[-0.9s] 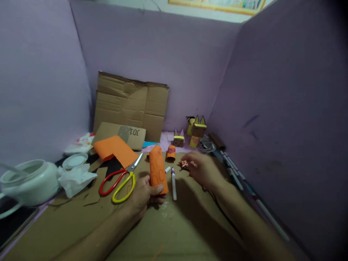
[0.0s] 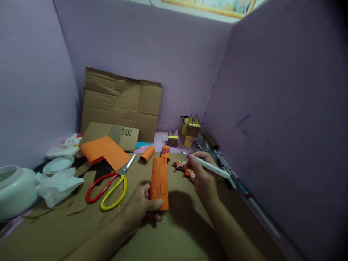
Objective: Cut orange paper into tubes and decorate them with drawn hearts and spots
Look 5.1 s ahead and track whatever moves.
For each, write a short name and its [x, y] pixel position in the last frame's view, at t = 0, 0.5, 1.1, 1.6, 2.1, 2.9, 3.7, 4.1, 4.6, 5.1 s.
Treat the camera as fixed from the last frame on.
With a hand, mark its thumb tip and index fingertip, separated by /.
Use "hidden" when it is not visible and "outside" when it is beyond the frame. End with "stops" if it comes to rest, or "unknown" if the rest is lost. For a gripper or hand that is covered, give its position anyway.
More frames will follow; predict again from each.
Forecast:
white marker with purple tip: [206, 165] [204, 172] [200, 172] [197, 173] [195, 175] [195, 176] [195, 176] [194, 176] [197, 175] [198, 175]
left hand: [167, 201]/[163, 194] [171, 206]/[166, 197] stops
right hand: [191, 155]/[192, 159] [191, 164]/[188, 167] [186, 166]/[184, 167] [185, 168]/[182, 168] [182, 170]/[179, 170] [182, 171]/[179, 171] [183, 171]/[179, 170] [182, 171]/[178, 171] [184, 168]/[182, 169] [186, 168]/[183, 169]

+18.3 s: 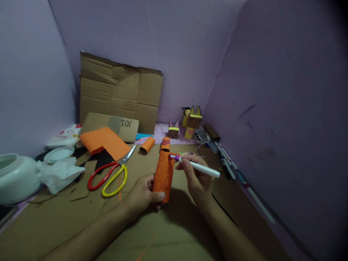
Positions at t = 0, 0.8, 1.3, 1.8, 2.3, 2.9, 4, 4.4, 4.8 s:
long orange paper tube with drawn spots: [164, 177] [157, 171] [161, 175] stops
white marker with purple tip: [195, 165] [198, 162] [189, 166] [188, 168] [189, 168] [189, 166] stops
left hand: [170, 196]/[165, 187] [165, 186]/[161, 179] [167, 193]/[163, 182] stops
right hand: [183, 161]/[180, 160] [189, 157]/[184, 153] [179, 164]/[175, 162] [177, 164]/[173, 167] [178, 164]/[174, 166] [179, 164]/[175, 162] [181, 162]/[177, 164] [179, 163]/[176, 167] [181, 162]/[178, 162]

